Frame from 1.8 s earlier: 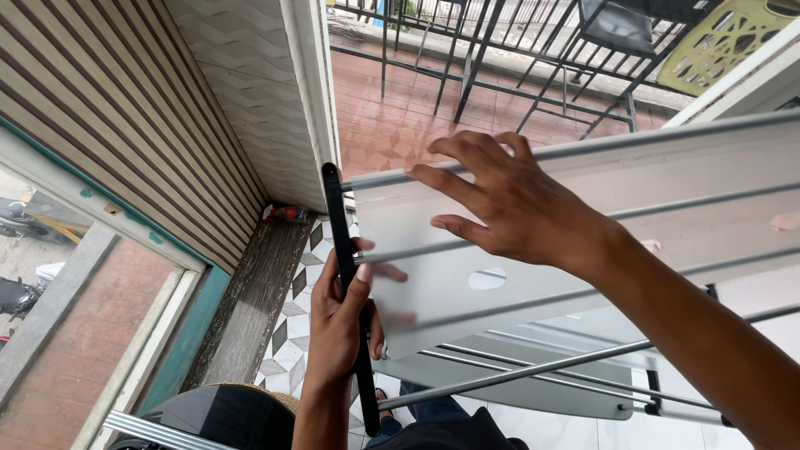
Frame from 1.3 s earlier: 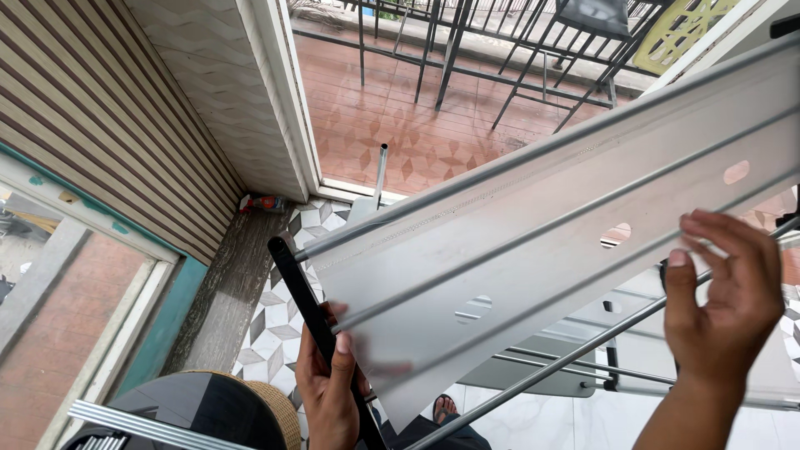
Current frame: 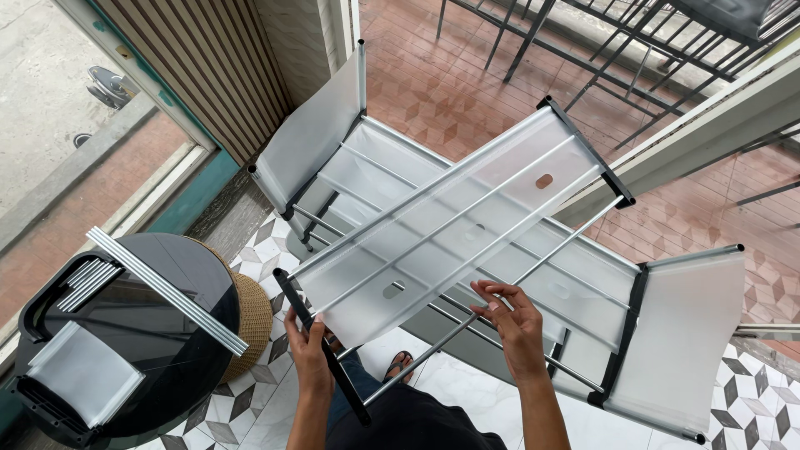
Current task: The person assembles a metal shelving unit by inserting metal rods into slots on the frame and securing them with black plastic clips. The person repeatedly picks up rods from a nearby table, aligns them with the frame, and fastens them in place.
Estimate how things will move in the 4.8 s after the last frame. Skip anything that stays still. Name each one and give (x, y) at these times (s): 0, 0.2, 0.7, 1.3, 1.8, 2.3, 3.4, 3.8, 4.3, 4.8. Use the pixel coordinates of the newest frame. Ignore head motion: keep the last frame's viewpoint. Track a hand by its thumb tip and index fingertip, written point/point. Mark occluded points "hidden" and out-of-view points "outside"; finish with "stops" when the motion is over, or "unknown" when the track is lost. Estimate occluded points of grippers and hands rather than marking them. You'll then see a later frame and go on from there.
shelf panel with metal rods, translucent cover and black end bars: (456, 238) (453, 246) (465, 246) (457, 252) (436, 248) (444, 249) (451, 245) stops
left hand: (321, 314)/(304, 299) (312, 321)/(282, 298) (349, 378)/(360, 371) (338, 372)/(355, 356) (328, 374)/(348, 355) (326, 374)/(350, 357) (335, 371)/(359, 354) (335, 372)/(359, 354) stops
right hand: (493, 303)/(488, 291) (507, 315)/(499, 306) (432, 379)/(427, 374) (370, 409)/(365, 398) (368, 396)/(354, 385) (372, 399)/(373, 392) (381, 391)/(391, 386) (381, 397)/(381, 387) (379, 394)/(384, 387) (387, 379)/(387, 381)

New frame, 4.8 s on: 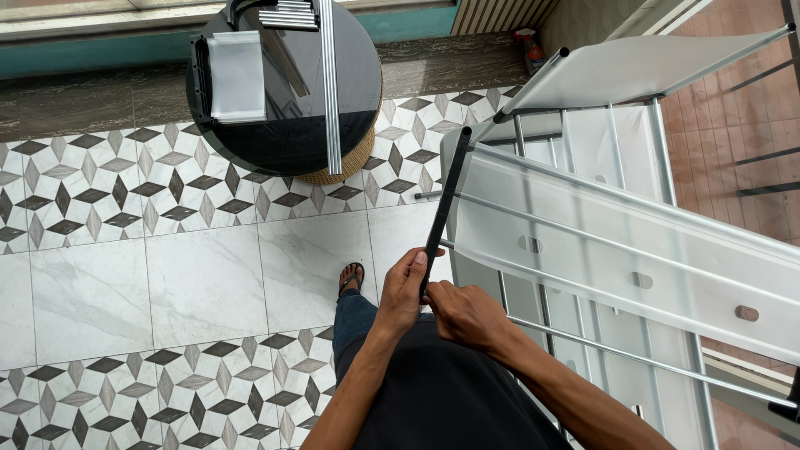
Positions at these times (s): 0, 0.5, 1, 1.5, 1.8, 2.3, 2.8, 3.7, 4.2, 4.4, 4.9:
left hand: (422, 252)/(442, 256) (422, 246)/(441, 252) (420, 254)/(438, 255) (422, 253)/(426, 275) (426, 253)/(430, 274) (424, 256)/(428, 276) (424, 266)/(433, 262) (427, 247)/(431, 233) stops
right hand: (440, 300)/(440, 302) (428, 297)/(433, 302) (429, 297)/(433, 315) (429, 299)/(446, 305) (430, 300)/(443, 308) (437, 277)/(438, 268) (437, 258)/(442, 250) (435, 258)/(443, 255) (436, 258)/(438, 256) (437, 257)/(443, 258) (438, 296)/(438, 281)

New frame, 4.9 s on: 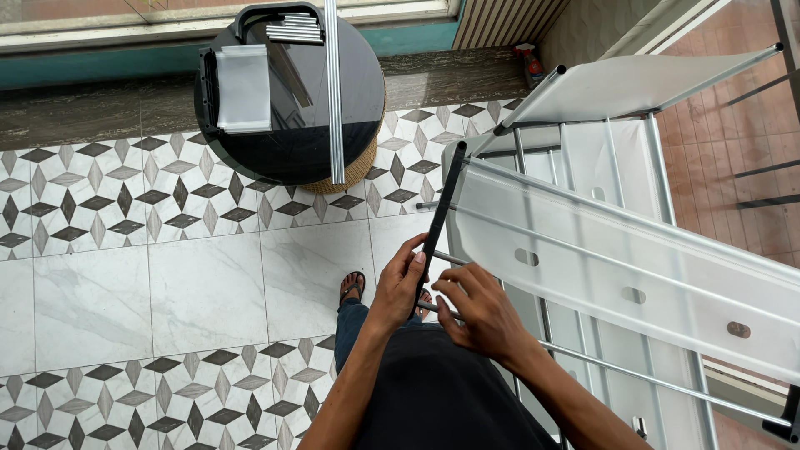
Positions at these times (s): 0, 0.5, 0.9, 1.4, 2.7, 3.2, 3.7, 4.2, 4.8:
left hand: (421, 254)/(428, 239) (411, 264)/(426, 246) (397, 263)/(427, 256) (396, 261)/(428, 259) (401, 262)/(426, 262) (411, 270)/(425, 266) (416, 255)/(424, 263) stops
right hand: (436, 302)/(436, 287) (420, 310)/(427, 304) (422, 307)/(424, 298) (418, 312)/(425, 299) (425, 286)/(425, 273) (430, 260)/(435, 252) (427, 264)/(435, 260) (430, 262)/(443, 266) (427, 264)/(431, 264)

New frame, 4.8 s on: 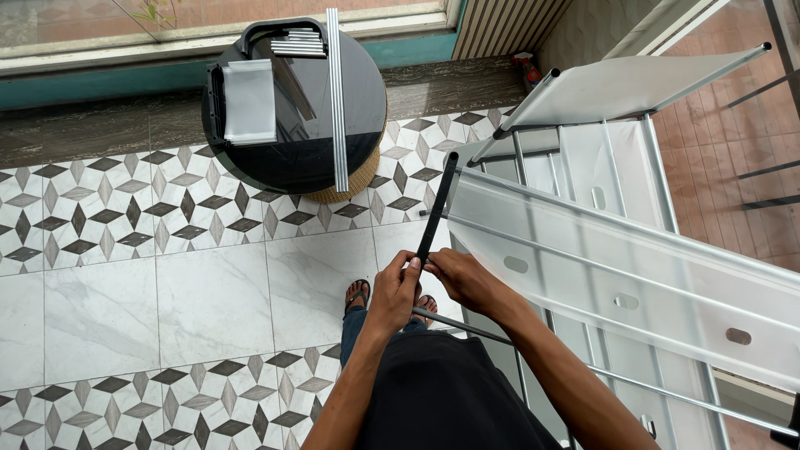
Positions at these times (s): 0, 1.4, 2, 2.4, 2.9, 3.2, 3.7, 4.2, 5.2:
shelf panel with metal rods, translucent cover and black end bars: (618, 289) (624, 298) (618, 296) (616, 304) (613, 303) (613, 304) (612, 303) (599, 306) (609, 309)
left hand: (417, 257)/(426, 270) (414, 269)/(424, 277) (434, 216)/(439, 208) (435, 216)/(442, 210) (432, 215)/(441, 210) (431, 214)/(439, 207) (429, 214)/(439, 210) (431, 213)/(436, 206) (446, 173)/(459, 179)
right hand: (427, 268)/(432, 268) (442, 234)/(444, 221) (445, 233)/(455, 234) (445, 234)/(454, 232) (442, 232)/(448, 233) (447, 234)/(452, 235) (440, 231)/(444, 215) (474, 201)/(471, 192) (453, 196)/(460, 201)

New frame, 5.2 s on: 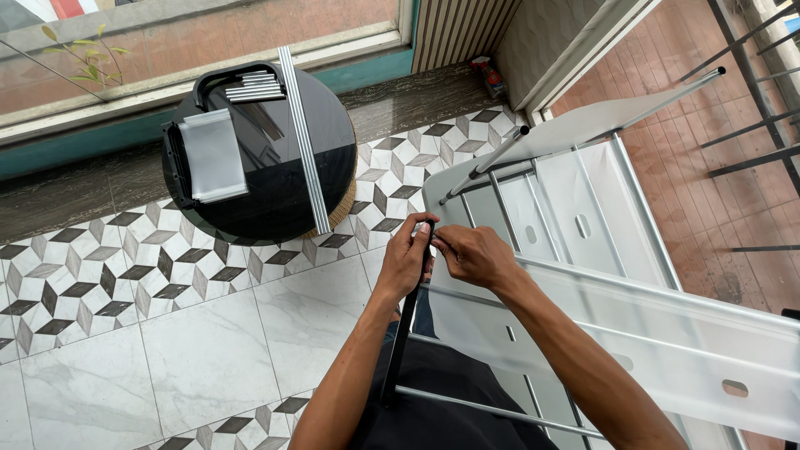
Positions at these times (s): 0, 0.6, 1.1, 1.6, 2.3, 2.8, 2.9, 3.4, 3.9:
shelf panel with metal rods, translucent cover and black end bars: (610, 346) (610, 346) (605, 344) (605, 343) (602, 341) (598, 344) (597, 343) (599, 342) (592, 337)
left hand: (426, 222)/(439, 223) (426, 223)/(436, 220) (423, 222)/(439, 225) (425, 220)/(436, 227) (416, 250)/(421, 226) (415, 269)/(425, 252) (415, 269)/(425, 252) (413, 267)/(425, 256) (398, 275)/(416, 264)
right hand: (437, 242)/(444, 246) (437, 242)/(444, 246) (434, 243)/(434, 240) (437, 245)/(435, 242) (437, 261)/(439, 248) (422, 286)/(430, 279) (422, 285)/(430, 278) (422, 289)/(430, 282) (420, 348)/(417, 332)

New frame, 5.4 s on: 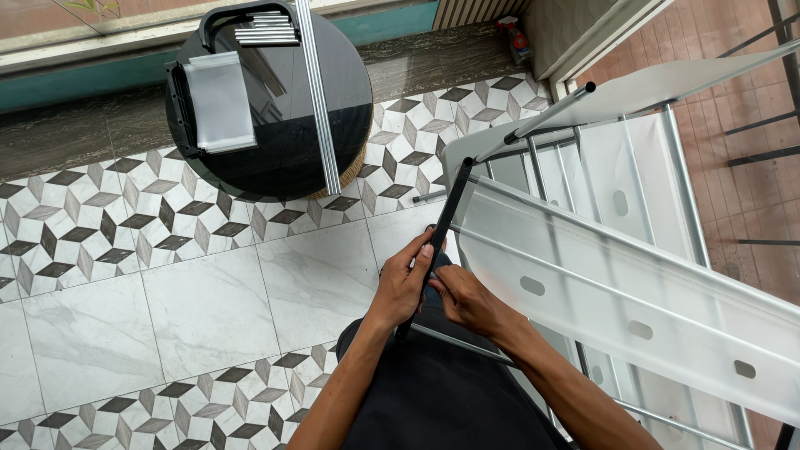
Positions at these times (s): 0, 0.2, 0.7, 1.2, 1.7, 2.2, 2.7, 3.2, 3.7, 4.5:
left hand: (429, 246)/(436, 231) (429, 243)/(439, 229) (428, 240)/(438, 227) (427, 233)/(435, 220) (430, 229)/(438, 218) (392, 247)/(417, 236) (384, 275)/(414, 272) (373, 275)/(411, 275) (409, 287)/(408, 277) (395, 273)/(415, 274)
right hand: (435, 284)/(443, 291) (434, 279)/(440, 285) (429, 278)/(432, 273) (430, 271)/(432, 271) (437, 296)/(435, 272) (410, 316)/(417, 315) (408, 317)/(417, 319) (402, 321)/(409, 310) (410, 318)/(419, 322) (398, 337)/(400, 326)

